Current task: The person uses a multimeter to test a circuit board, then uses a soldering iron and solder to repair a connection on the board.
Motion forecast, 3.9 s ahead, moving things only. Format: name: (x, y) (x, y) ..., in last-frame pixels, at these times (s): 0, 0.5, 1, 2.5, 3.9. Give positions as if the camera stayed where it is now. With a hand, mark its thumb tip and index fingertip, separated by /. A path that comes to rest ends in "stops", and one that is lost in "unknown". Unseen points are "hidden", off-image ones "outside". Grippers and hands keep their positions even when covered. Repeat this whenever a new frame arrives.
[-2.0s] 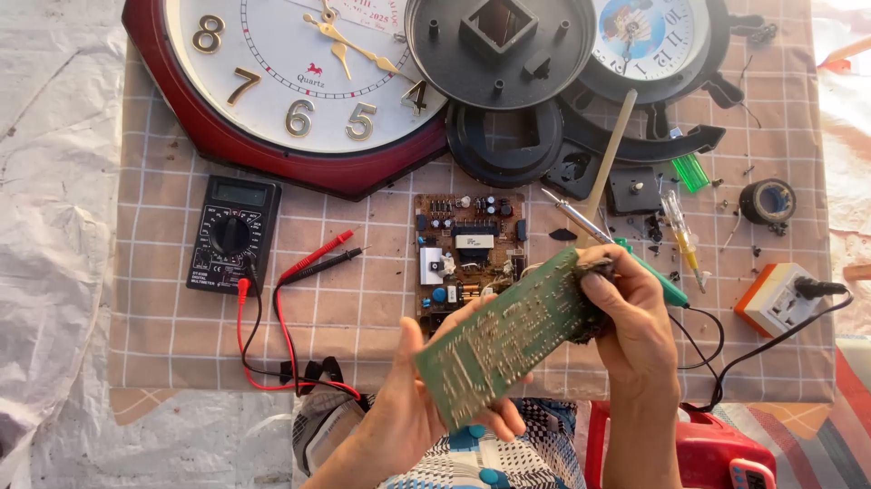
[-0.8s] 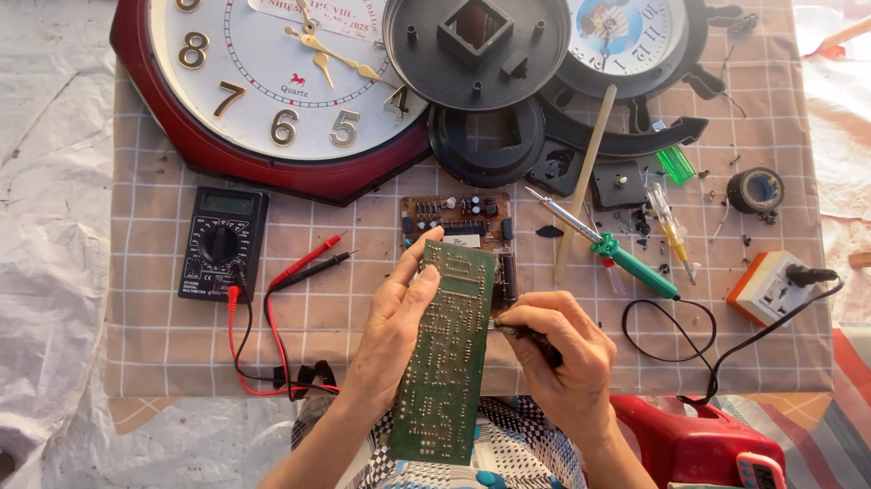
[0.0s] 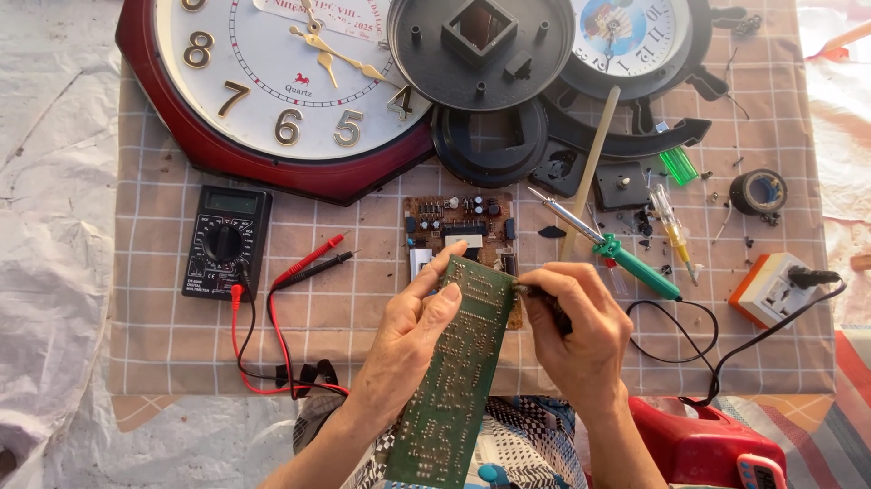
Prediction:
green-backed circuit board: (450, 372) (451, 382) (448, 391) (444, 402) (360, 320)
dark dirty cleaning rag: (548, 307) (555, 319) (539, 318) (542, 316) (637, 345)
left hand: (454, 290)/(465, 241) (460, 302)/(470, 253) (464, 314)/(473, 258) (462, 322)/(474, 265) (290, 256)/(301, 207)
right hand: (525, 287)/(526, 277) (533, 304)/(534, 291) (519, 304)/(517, 294) (516, 303)/(513, 291) (608, 333)/(611, 317)

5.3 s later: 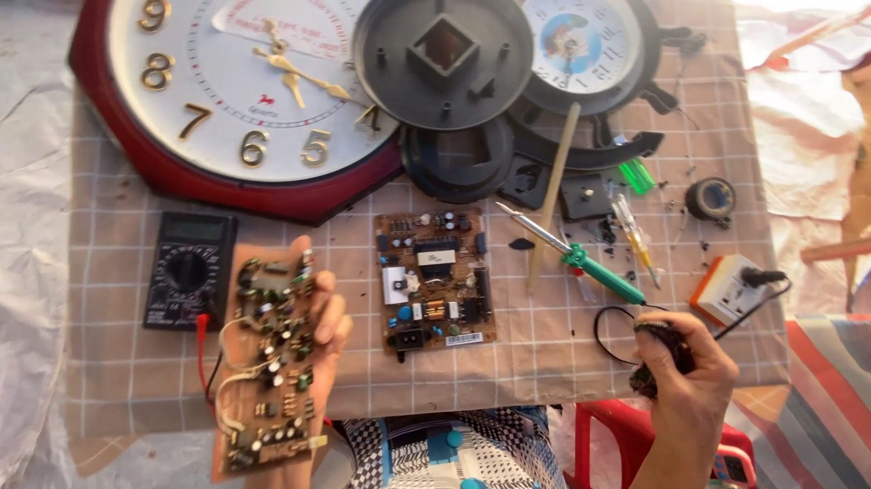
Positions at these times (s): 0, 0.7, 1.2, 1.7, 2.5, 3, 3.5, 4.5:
green-backed circuit board: (269, 359) (251, 376) (249, 378) (313, 345) (337, 341) (433, 281) stops
dark dirty cleaning rag: (661, 353) (662, 182) (636, 198) (647, 207) stops
red and black test probe pair: (302, 266) (302, 266) (302, 266) (302, 266) (302, 266) (302, 266) (302, 266) (225, 305)
left hand: (249, 311)/(302, 246) (206, 303)/(270, 273) (168, 320)/(265, 278) (240, 281)/(325, 243) (264, 290)/(336, 273) (392, 227)/(402, 221) (410, 226)/(408, 209) (277, 307)/(273, 284)
right hand: (639, 335)/(646, 321) (649, 178)/(653, 168) (651, 222)/(653, 212) (603, 285)/(575, 272) (599, 267)/(559, 264) (608, 286)/(590, 279) (608, 292)/(592, 285) (603, 288)/(587, 277)

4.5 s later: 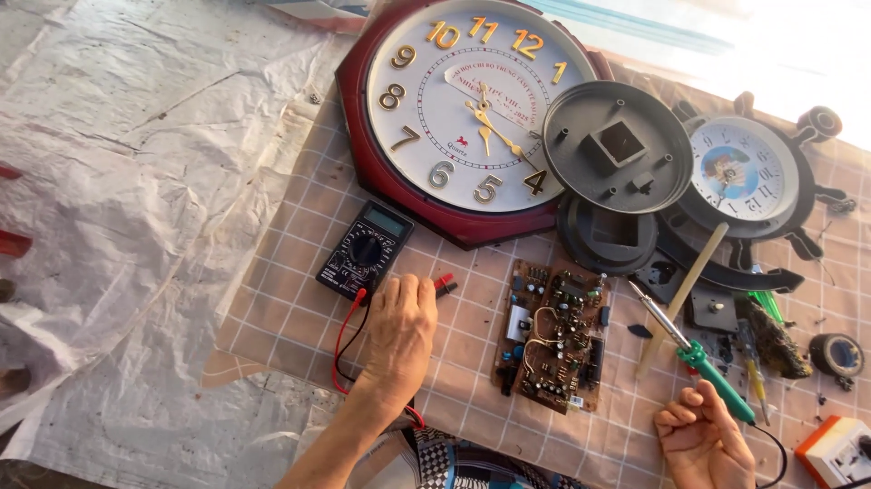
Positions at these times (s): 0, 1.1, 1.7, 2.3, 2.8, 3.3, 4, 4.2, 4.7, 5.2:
red and black test probe pair: (438, 287) (658, 429) (651, 476) (633, 480) outside (653, 464) (626, 449) (636, 444) (638, 441) (625, 437)
left hand: (409, 305)/(418, 285) (694, 435)/(694, 427) outside/(693, 482) (634, 475)/(640, 459) outside (587, 412)/(600, 414) (578, 414)/(573, 420) (572, 409)/(583, 416) (583, 413)/(582, 416) (562, 411)/(570, 417)
right hand: (717, 400)/(702, 382) outside outside outside/(640, 488) outside/(701, 455) (682, 473)/(664, 460) (648, 462)/(640, 437) (657, 452)/(643, 435) (658, 445)/(645, 433) (637, 443)/(625, 429)

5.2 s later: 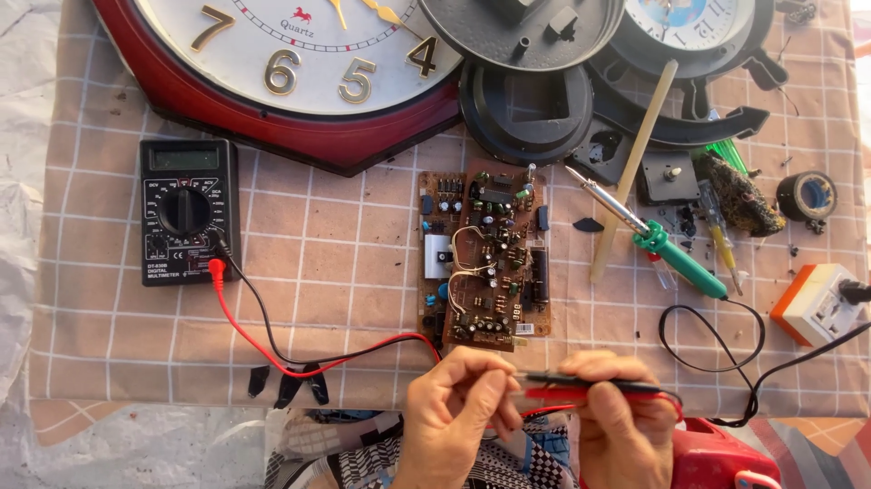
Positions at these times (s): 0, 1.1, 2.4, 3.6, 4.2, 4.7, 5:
red and black test probe pair: (585, 387) (625, 365) (589, 410) (604, 328) (595, 324) (595, 318) (597, 326)
left hand: (504, 375)/(515, 378) (527, 387)/(525, 338) (525, 414)/(522, 407) (359, 364)/(369, 352) (145, 339)/(145, 334) (168, 229)/(136, 218) (201, 226)/(155, 211)
right hand: (601, 389)/(585, 374) (651, 363)/(637, 345) (668, 476)/(564, 418) (596, 322)/(593, 314) (586, 315)/(582, 308) (583, 305)/(581, 305) (585, 317)/(581, 311)

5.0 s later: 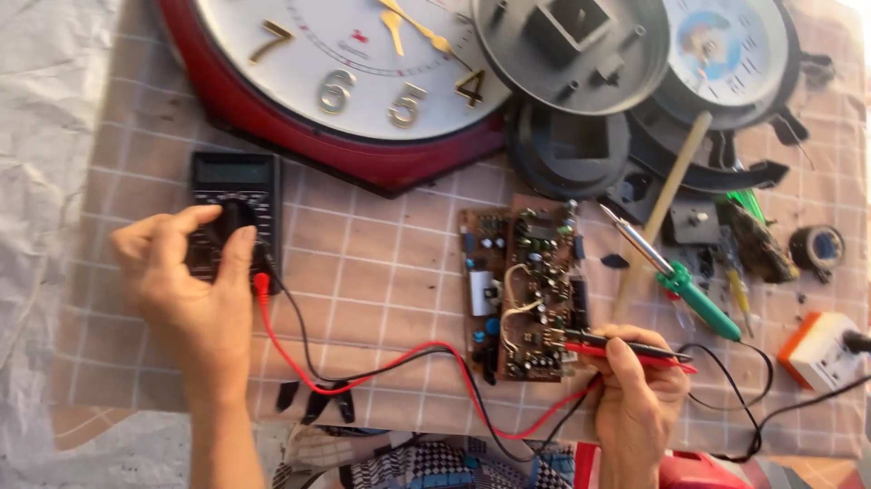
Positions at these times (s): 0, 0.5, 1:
left hand: (251, 228)/(212, 211) (261, 231)/(236, 220) (259, 233)/(232, 219)

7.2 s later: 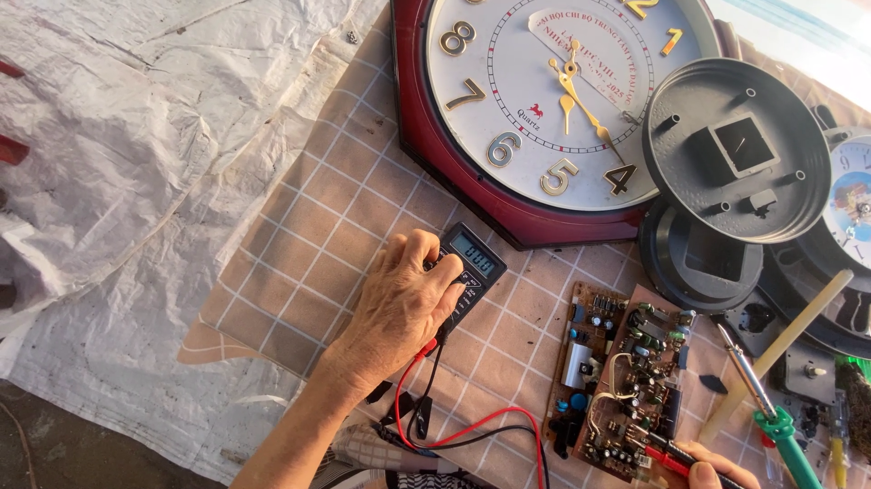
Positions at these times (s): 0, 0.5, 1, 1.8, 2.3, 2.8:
red and black test probe pair: (678, 459) (678, 460) (683, 465) (694, 475) (692, 471) (687, 470)

